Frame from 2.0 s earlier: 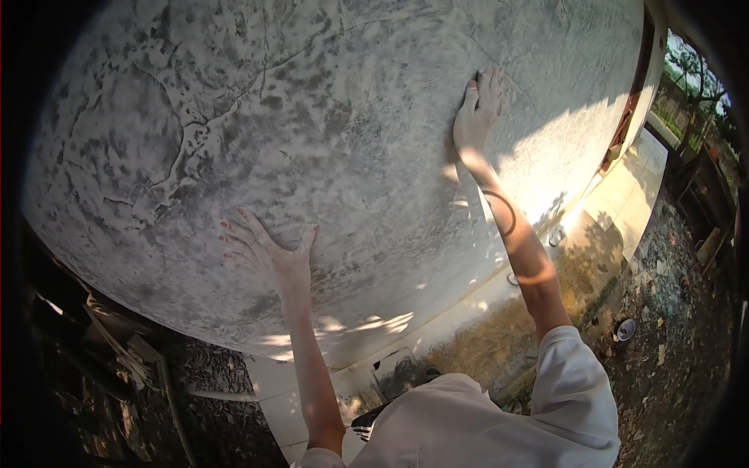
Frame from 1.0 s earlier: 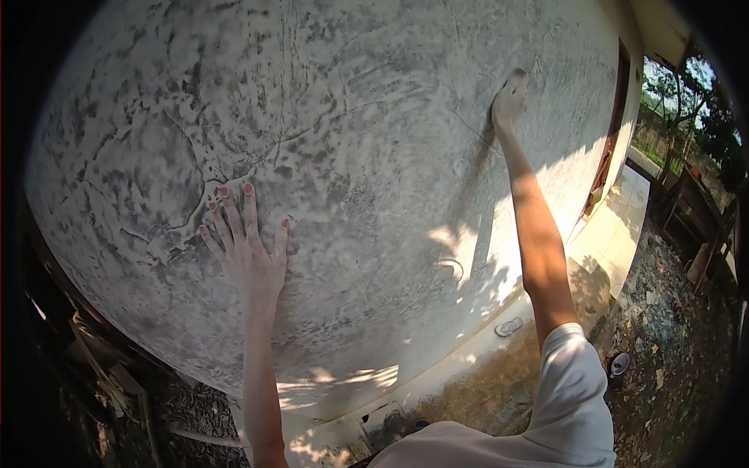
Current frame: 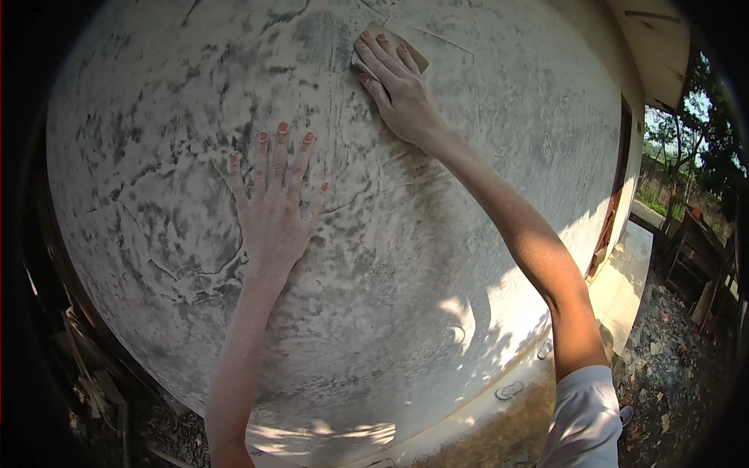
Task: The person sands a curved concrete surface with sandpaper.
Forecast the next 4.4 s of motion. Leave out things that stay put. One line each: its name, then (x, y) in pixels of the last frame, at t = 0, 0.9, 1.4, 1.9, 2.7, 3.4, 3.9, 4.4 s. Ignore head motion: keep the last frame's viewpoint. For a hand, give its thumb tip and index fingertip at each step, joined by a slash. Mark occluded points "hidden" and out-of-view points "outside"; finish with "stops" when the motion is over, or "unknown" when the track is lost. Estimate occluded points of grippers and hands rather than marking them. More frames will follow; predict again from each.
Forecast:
folded sandpaper piece: (390, 56) (502, 105) (477, 132) (410, 198) (396, 276) (355, 342) (323, 358) (290, 366)
left hand: (318, 184)/(310, 137) (272, 199)/(252, 153) (280, 220)/(257, 174) (275, 237)/(252, 194) (271, 317)/(230, 295) (286, 367)/(228, 354) (276, 383)/(217, 370) (260, 386)/(201, 373)
right hand: (383, 66)/(379, 36) (485, 90)/(497, 79) (452, 128)/(470, 105) (408, 201)/(413, 169) (368, 292)/(388, 260) (333, 358)/(346, 331) (309, 371)/(315, 347) (285, 376)/(276, 355)

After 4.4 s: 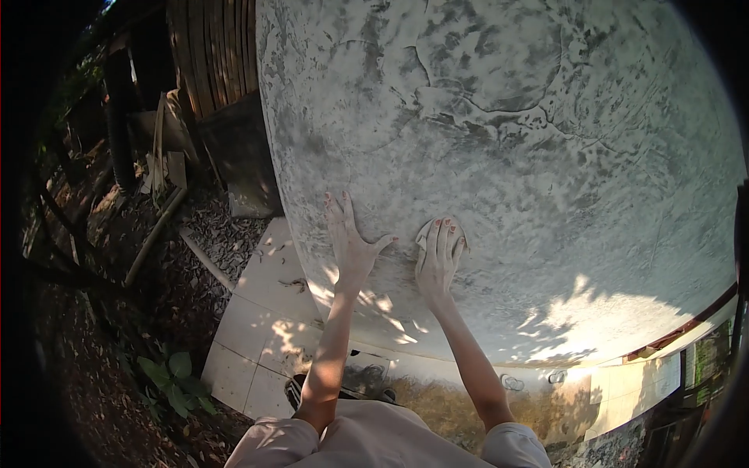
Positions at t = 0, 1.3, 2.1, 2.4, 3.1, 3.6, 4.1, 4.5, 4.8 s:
folded sandpaper piece: (441, 238) (394, 199) (376, 233) (425, 190) (404, 227) (412, 245) (410, 251) (429, 261) (471, 279)
left hand: (398, 238)/(344, 192) (348, 233)/(310, 191) (347, 238)/(313, 196) (346, 242)/(313, 199) (354, 244)/(314, 202) (357, 242)/(314, 202) (360, 244)/(314, 202) stops
right hand: (426, 243)/(438, 220) (375, 208)/(389, 182) (359, 240)/(370, 218) (403, 197)/(426, 173) (389, 231)/(409, 212) (394, 246)/(420, 235) (395, 249)/(426, 244) (406, 256)/(434, 259) (469, 274)/(484, 283)

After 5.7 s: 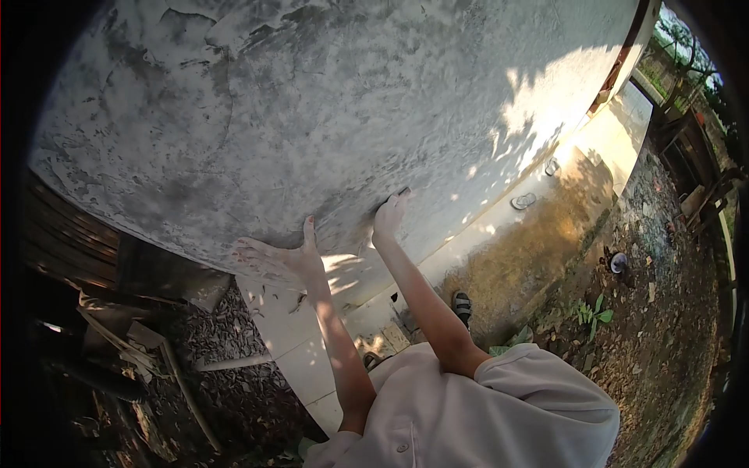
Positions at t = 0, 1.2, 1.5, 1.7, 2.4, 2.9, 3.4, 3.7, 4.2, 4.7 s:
folded sandpaper piece: (398, 198) (400, 197) (394, 191) (404, 194) (402, 186) (401, 177) (385, 186) (421, 171) (414, 169) (425, 166)
right hand: (397, 190)/(408, 190) (403, 188)/(409, 189) (394, 183)/(402, 182) (411, 185)/(413, 188) (394, 178)/(410, 180) (401, 171)/(418, 168) (380, 186)/(400, 176) (418, 165)/(429, 161) (417, 165)/(428, 160) (426, 160)/(435, 155)

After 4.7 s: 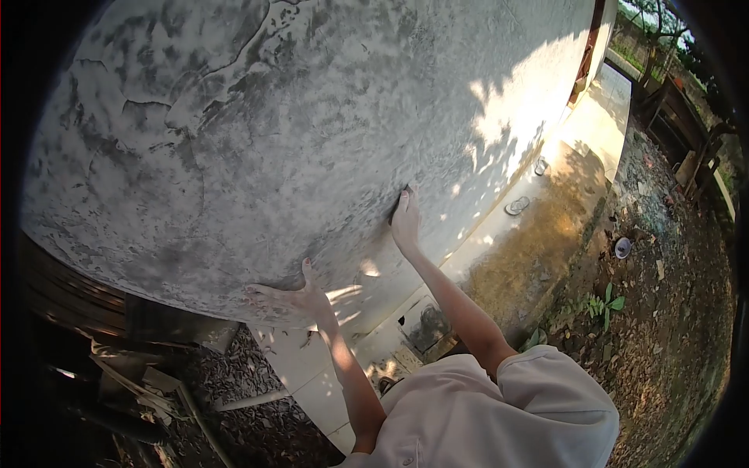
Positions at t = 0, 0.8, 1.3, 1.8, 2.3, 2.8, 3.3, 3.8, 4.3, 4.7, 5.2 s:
folded sandpaper piece: (404, 199) (398, 202) (414, 199) (409, 189) (411, 176) (387, 176) (321, 205) (294, 211) (330, 157) (325, 157) (317, 160)
left hand: (306, 259)/(249, 286) (307, 256)/(240, 278) (309, 257)/(245, 277) (309, 256)/(246, 277) (312, 257)/(250, 277) (311, 267)/(255, 277) (287, 270)/(232, 277) (283, 279)/(238, 279) (288, 277)/(243, 279) stops
right hand: (404, 194)/(413, 186) (395, 201)/(406, 190) (417, 188)/(422, 187) (415, 180)/(425, 170) (417, 166)/(424, 157) (381, 172)/(397, 157) (314, 222)/(313, 187) (289, 230)/(280, 200) (311, 170)/(328, 133) (308, 180)/(317, 141) (300, 178)/(309, 140)

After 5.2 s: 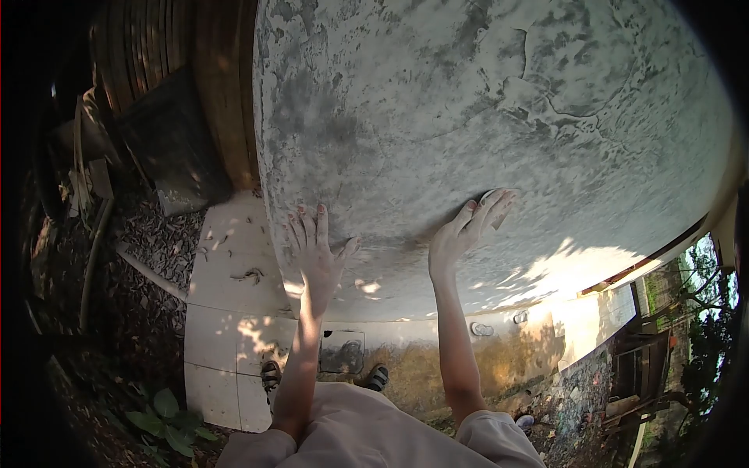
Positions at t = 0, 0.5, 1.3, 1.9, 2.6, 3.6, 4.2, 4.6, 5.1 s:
folded sandpaper piece: (495, 205) (446, 211) (473, 210) (475, 215) (457, 229) (459, 244) (491, 244) (499, 238) (515, 236)
left hand: (354, 241)/(318, 205) (358, 241)/(319, 205) (358, 240)/(318, 205) (360, 241)/(316, 206) (363, 241)/(317, 206) (364, 239)/(313, 206) (365, 243)/(316, 211) stops
right hand: (474, 201)/(502, 187) (446, 214)/(470, 194) (470, 213)/(495, 200) (454, 221)/(473, 199) (436, 228)/(463, 215) (455, 245)/(473, 238) (476, 243)/(491, 234) (488, 239)/(507, 230) (503, 234)/(522, 232)

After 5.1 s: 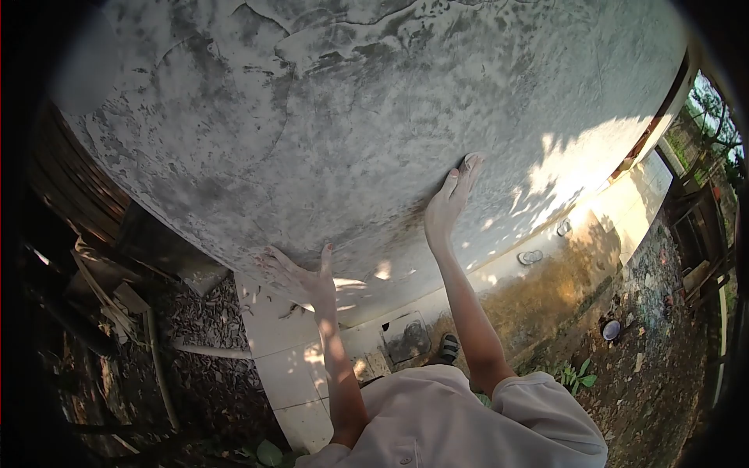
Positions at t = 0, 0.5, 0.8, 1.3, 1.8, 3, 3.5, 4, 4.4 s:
folded sandpaper piece: (469, 166) (459, 173) (446, 179) (465, 161) (464, 166) (430, 211) (434, 226) (423, 239) (424, 241)
right hand: (454, 171)/(476, 157) (444, 181)/(464, 163) (432, 189)/(449, 166) (447, 171)/(470, 153) (447, 170)/(469, 157) (417, 217)/(435, 202) (428, 224)/(440, 217) (426, 234)/(429, 235) (427, 233)/(425, 233)

